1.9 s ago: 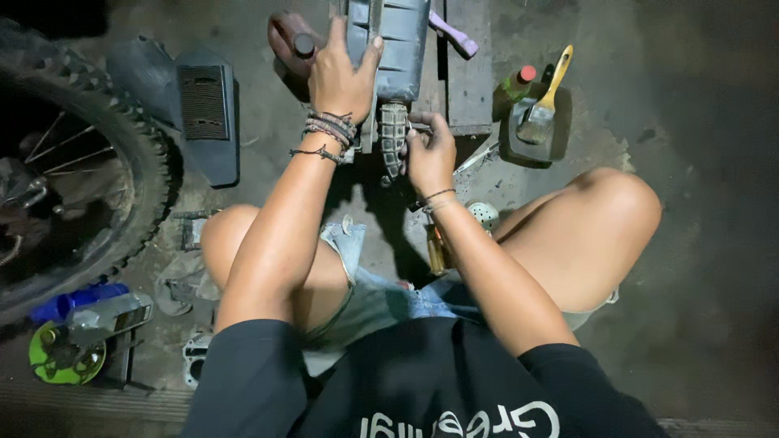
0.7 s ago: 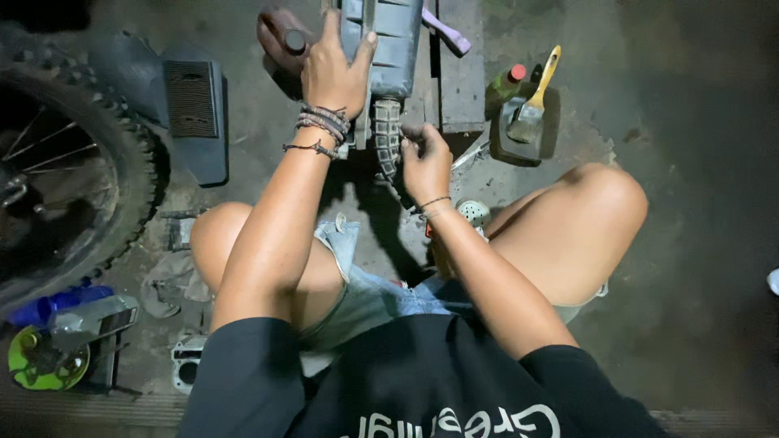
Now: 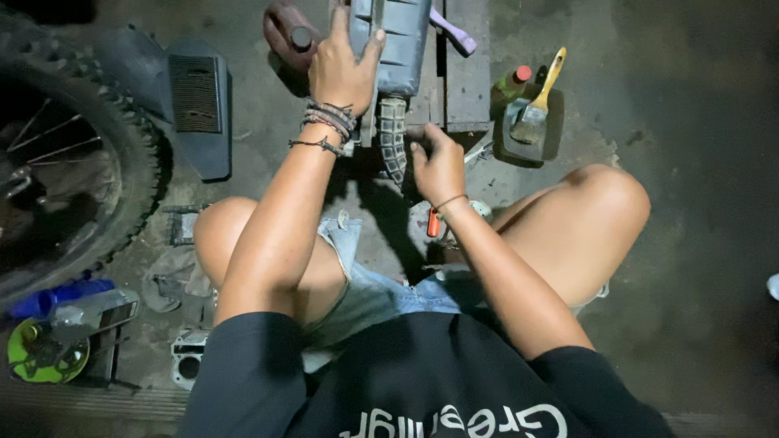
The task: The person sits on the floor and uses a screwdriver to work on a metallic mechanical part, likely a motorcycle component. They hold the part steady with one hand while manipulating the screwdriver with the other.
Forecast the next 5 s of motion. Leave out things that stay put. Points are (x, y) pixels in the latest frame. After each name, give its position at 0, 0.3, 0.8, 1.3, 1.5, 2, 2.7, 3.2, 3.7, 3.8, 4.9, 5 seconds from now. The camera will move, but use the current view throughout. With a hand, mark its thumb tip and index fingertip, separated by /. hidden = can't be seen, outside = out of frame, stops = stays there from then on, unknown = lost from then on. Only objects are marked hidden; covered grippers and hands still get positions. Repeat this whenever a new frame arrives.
yellow-handled screwdriver: hidden hidden hidden (500, 222) (501, 203) (504, 185) (510, 191) (517, 188) (519, 193) (519, 184) (522, 193) (520, 192)
gray air filter box with ribbed hose: (387, 46) (388, 48) (387, 43) (390, 49) (391, 49) (391, 54) (391, 59) stops
left hand: (377, 33)/(350, 5) (378, 34)/(352, 6) (378, 33)/(353, 8) (378, 32)/outside (377, 33)/outside (377, 33)/(355, 6) (374, 36)/(357, 23) (374, 35)/(358, 33) (370, 37)/(355, 42) (371, 36)/(355, 40) (373, 36)/(361, 45) (372, 35)/(361, 43)
right hand: (418, 144)/(408, 135) (419, 141)/(414, 135) (420, 156)/(416, 150) (428, 167)/(419, 156) (429, 162)/(414, 146) (430, 167)/(423, 160) (427, 171)/(417, 170) (429, 173)/(422, 173) (433, 180)/(428, 180) (433, 180)/(428, 179) (436, 188)/(441, 188) (438, 185)/(433, 187)

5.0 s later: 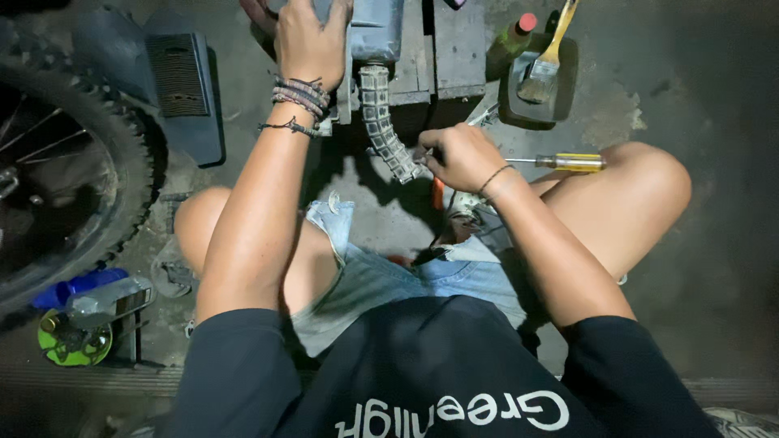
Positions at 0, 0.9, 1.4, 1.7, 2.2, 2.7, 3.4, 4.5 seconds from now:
yellow-handled screwdriver: (521, 161) (503, 150) (499, 144) (505, 148) (508, 147) (506, 142) (493, 104) (498, 100)
left hand: outside/(331, 2) outside outside outside outside outside/(326, 0) outside/(327, 0) outside
right hand: (432, 158)/(426, 160) (412, 138)/(402, 135) (415, 138)/(403, 131) (417, 148)/(411, 145) (422, 150)/(412, 146) (419, 154)/(415, 151) (417, 153)/(412, 153) (427, 159)/(426, 157)

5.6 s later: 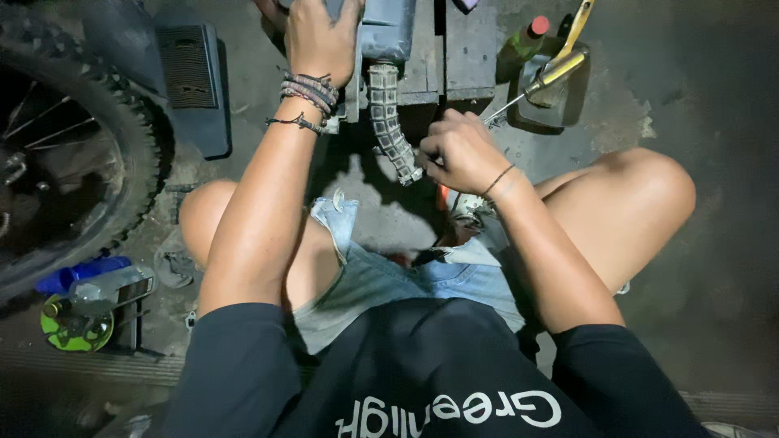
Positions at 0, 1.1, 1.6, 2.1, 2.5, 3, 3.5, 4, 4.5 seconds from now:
yellow-handled screwdriver: (512, 102) (505, 98) (504, 86) (503, 98) (499, 96) (505, 92) (508, 94) (510, 98) (499, 85)
left hand: outside/(337, 3) outside outside outside outside outside stops
right hand: (425, 165)/(430, 166) (429, 156)/(422, 154) (425, 149)/(425, 142) (422, 148)/(414, 144) (418, 148)/(414, 148) (422, 147)/(415, 148) (424, 147)/(421, 144) (417, 141)/(416, 136) (411, 140)/(407, 137)

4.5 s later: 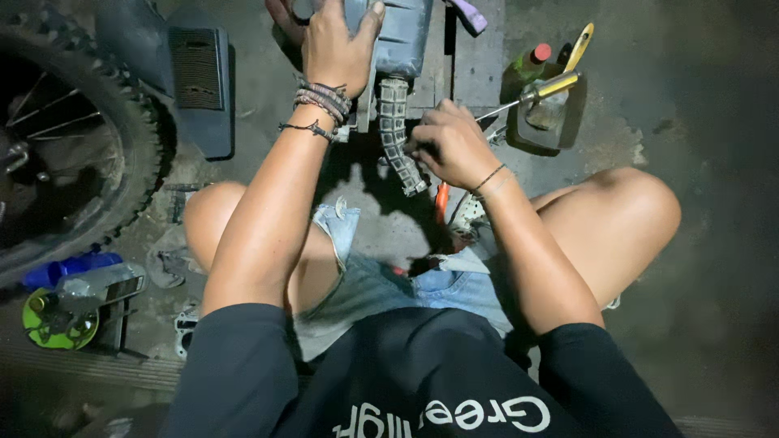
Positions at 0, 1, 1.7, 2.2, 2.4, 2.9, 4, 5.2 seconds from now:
right hand: (417, 154)/(414, 151) (420, 146)/(420, 140) (415, 145)/(416, 139) (417, 144)/(418, 141) (422, 149)/(414, 144) (416, 147)/(415, 145) (402, 136)/(409, 135) (415, 129)/(414, 125)

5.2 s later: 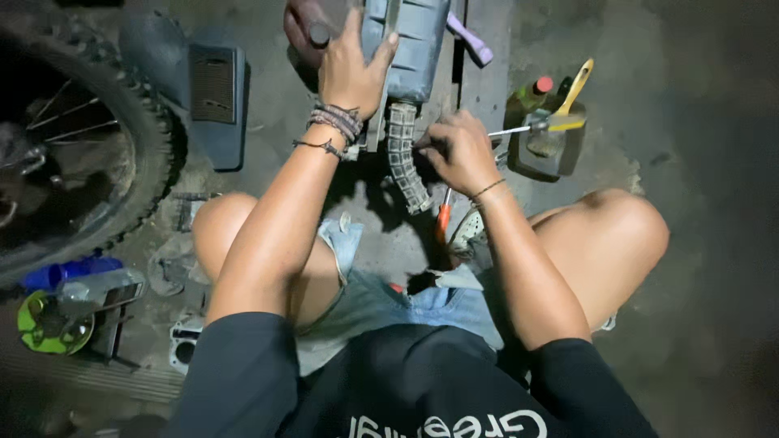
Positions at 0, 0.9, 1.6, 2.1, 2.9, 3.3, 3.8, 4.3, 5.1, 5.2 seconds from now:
gray air filter box with ribbed hose: (407, 47) (408, 43) (405, 39) (406, 44) (408, 28) (412, 16) (410, 22) stops
left hand: (392, 33)/(368, 4) (393, 31)/(369, 4) (391, 31)/(369, 12) (392, 32)/outside (393, 30)/(368, 15) (394, 29)/(367, 10) (395, 29)/(369, 21) stops
right hand: (423, 147)/(423, 143) (422, 139)/(421, 134) (423, 142)/(422, 138) (425, 140)/(427, 135) (424, 127)/(422, 124) (425, 131)/(430, 124) (424, 128)/(432, 124) (420, 136)/(430, 129) (421, 132)/(425, 130) (426, 129)/(430, 125)

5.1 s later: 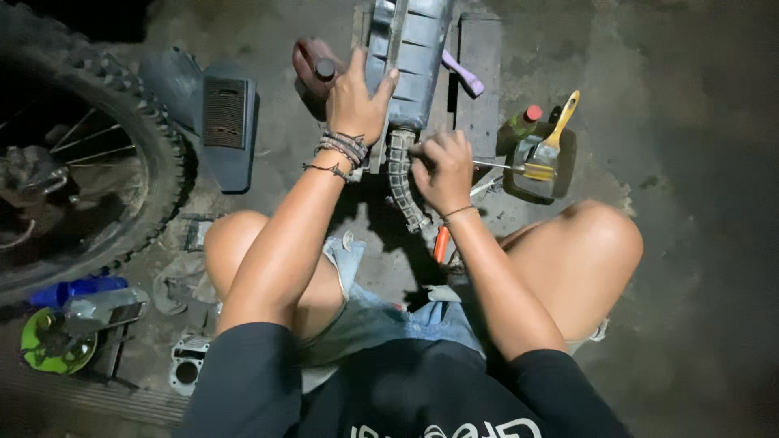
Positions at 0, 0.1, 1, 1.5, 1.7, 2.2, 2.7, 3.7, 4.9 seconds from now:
yellow-handled screwdriver: (495, 165) (503, 167) (496, 172) (488, 178) (480, 190) (491, 181) stops
right hand: (419, 162)/(423, 159) (424, 158)/(427, 155) (423, 146)/(420, 145) (419, 146)/(417, 144) (415, 149)/(416, 146) (414, 149)/(405, 143) (414, 162)/(396, 143) (407, 153)/(413, 145) (421, 161)/(421, 151)

